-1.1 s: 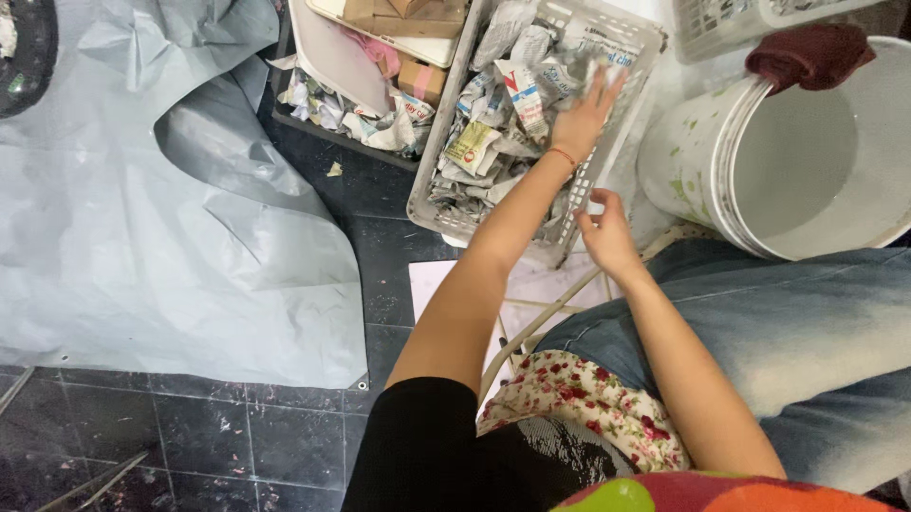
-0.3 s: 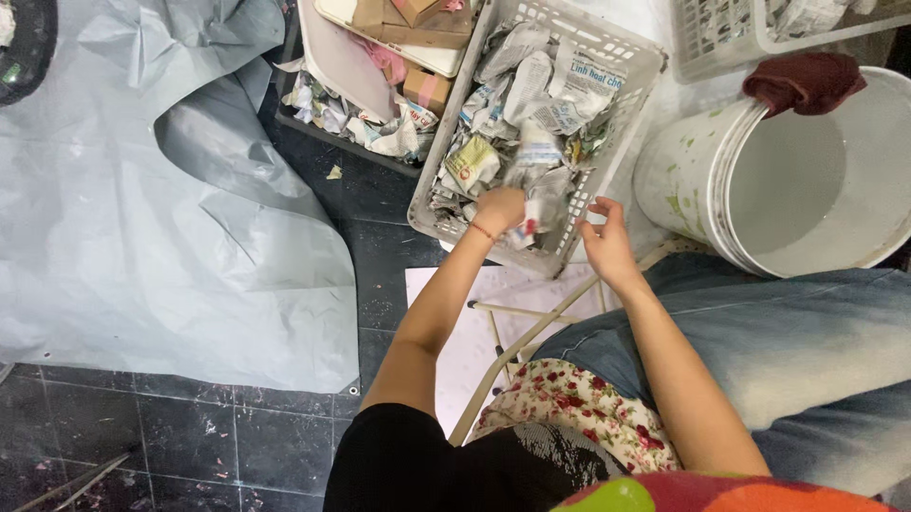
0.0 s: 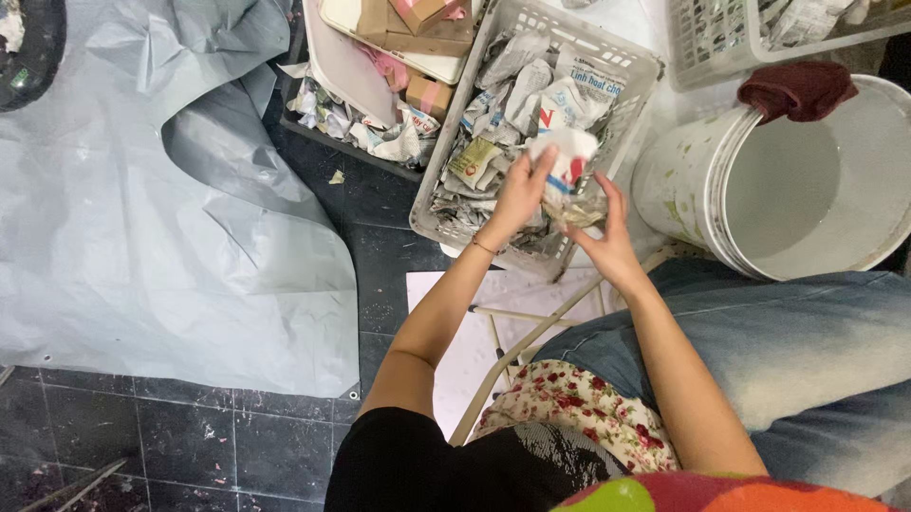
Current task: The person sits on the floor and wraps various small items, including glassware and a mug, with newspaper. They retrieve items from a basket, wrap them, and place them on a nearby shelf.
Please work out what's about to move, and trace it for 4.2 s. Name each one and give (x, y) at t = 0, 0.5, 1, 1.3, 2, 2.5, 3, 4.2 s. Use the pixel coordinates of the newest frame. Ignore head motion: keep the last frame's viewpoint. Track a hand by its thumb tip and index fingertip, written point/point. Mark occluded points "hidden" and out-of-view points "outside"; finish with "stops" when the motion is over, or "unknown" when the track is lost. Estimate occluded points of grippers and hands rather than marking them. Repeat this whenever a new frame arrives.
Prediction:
newspaper piece with red, yellow and green advert: (567, 171) (573, 172) (576, 163) (580, 164) (597, 151) stops
newspaper piece with blue 'go nut' headline: hidden hidden hidden (483, 162) (535, 158) (795, 399) outside outside
left hand: (551, 155)/(558, 149) (522, 180)/(487, 141) (507, 198)/(500, 172) (496, 182)/(481, 167) (503, 153)/(506, 157) (730, 336)/(702, 320) outside (894, 451)/(877, 438)
right hand: (566, 231)/(594, 182) (580, 218)/(587, 202) (578, 230)/(570, 198) (579, 240)/(569, 201) (575, 227)/(583, 193) (856, 434)/(837, 409) outside outside

